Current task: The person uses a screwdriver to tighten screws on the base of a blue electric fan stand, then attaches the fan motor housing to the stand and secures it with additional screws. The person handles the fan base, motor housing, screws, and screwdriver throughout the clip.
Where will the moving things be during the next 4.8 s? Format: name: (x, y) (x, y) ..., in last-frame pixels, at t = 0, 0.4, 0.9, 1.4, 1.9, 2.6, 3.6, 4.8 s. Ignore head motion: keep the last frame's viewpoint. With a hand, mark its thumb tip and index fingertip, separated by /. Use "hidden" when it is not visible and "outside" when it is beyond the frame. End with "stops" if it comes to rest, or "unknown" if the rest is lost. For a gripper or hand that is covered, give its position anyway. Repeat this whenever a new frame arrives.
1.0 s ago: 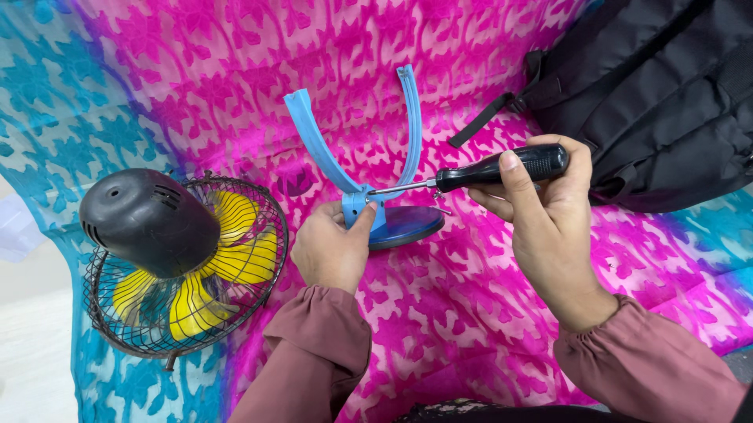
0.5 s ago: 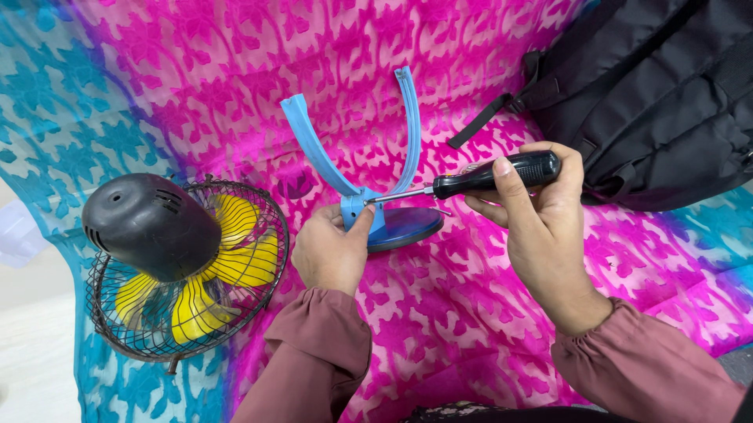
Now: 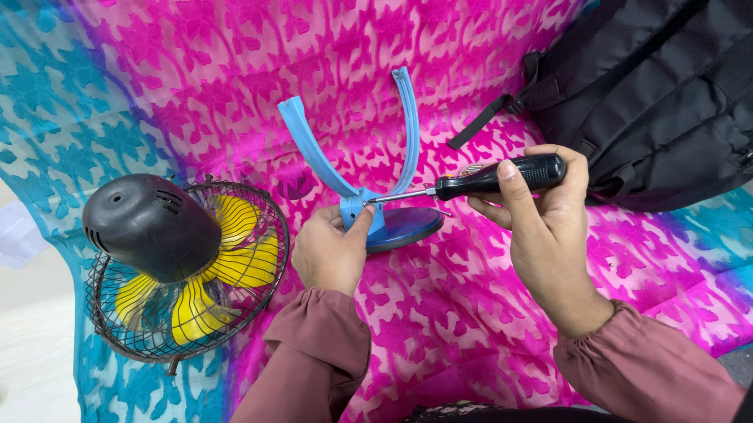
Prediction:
black-handled screwdriver: (467, 184) (464, 185) (460, 181) (458, 175) (456, 175) (454, 175) (448, 178) (458, 181)
blue fan stand with U-shaped bracket: (364, 203) (365, 204) (364, 205) (364, 203) (363, 207) (365, 211) (365, 217) (365, 220)
left hand: (370, 210)/(353, 217) (371, 211)/(352, 217) (369, 211)/(355, 214) (369, 209)/(353, 216) (368, 212)/(353, 214) (372, 220)/(359, 225) (372, 225)/(362, 225) (376, 229)/(365, 229)
right hand: (511, 169)/(527, 155) (505, 170)/(522, 153) (503, 166)/(538, 112) (516, 162)/(535, 98) (522, 165)/(531, 110) (517, 160)/(523, 100) (505, 159)/(521, 100) (529, 154)/(538, 99)

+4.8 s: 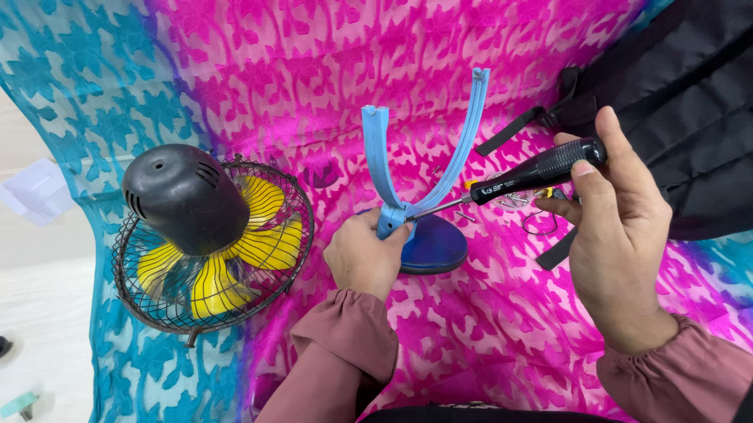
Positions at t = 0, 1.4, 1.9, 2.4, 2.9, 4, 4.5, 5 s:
black-handled screwdriver: (506, 184) (514, 214) (511, 227) (501, 241) (505, 227) (512, 205) (511, 203) (505, 191)
blue fan stand with U-shaped bracket: (398, 215) (395, 219) (404, 234) (403, 231) (393, 216) (396, 200) stops
left hand: (408, 225)/(396, 224) (401, 237)/(387, 224) (407, 260)/(388, 238) (408, 256)/(377, 239) (394, 229)/(364, 217) (398, 207)/(369, 192) stops
right hand: (589, 164)/(602, 109) (548, 202)/(585, 177) (535, 224)/(575, 211) (523, 239)/(558, 228) (541, 215)/(569, 200) (555, 200)/(580, 184) (554, 199)/(573, 161) (575, 182)/(607, 122)

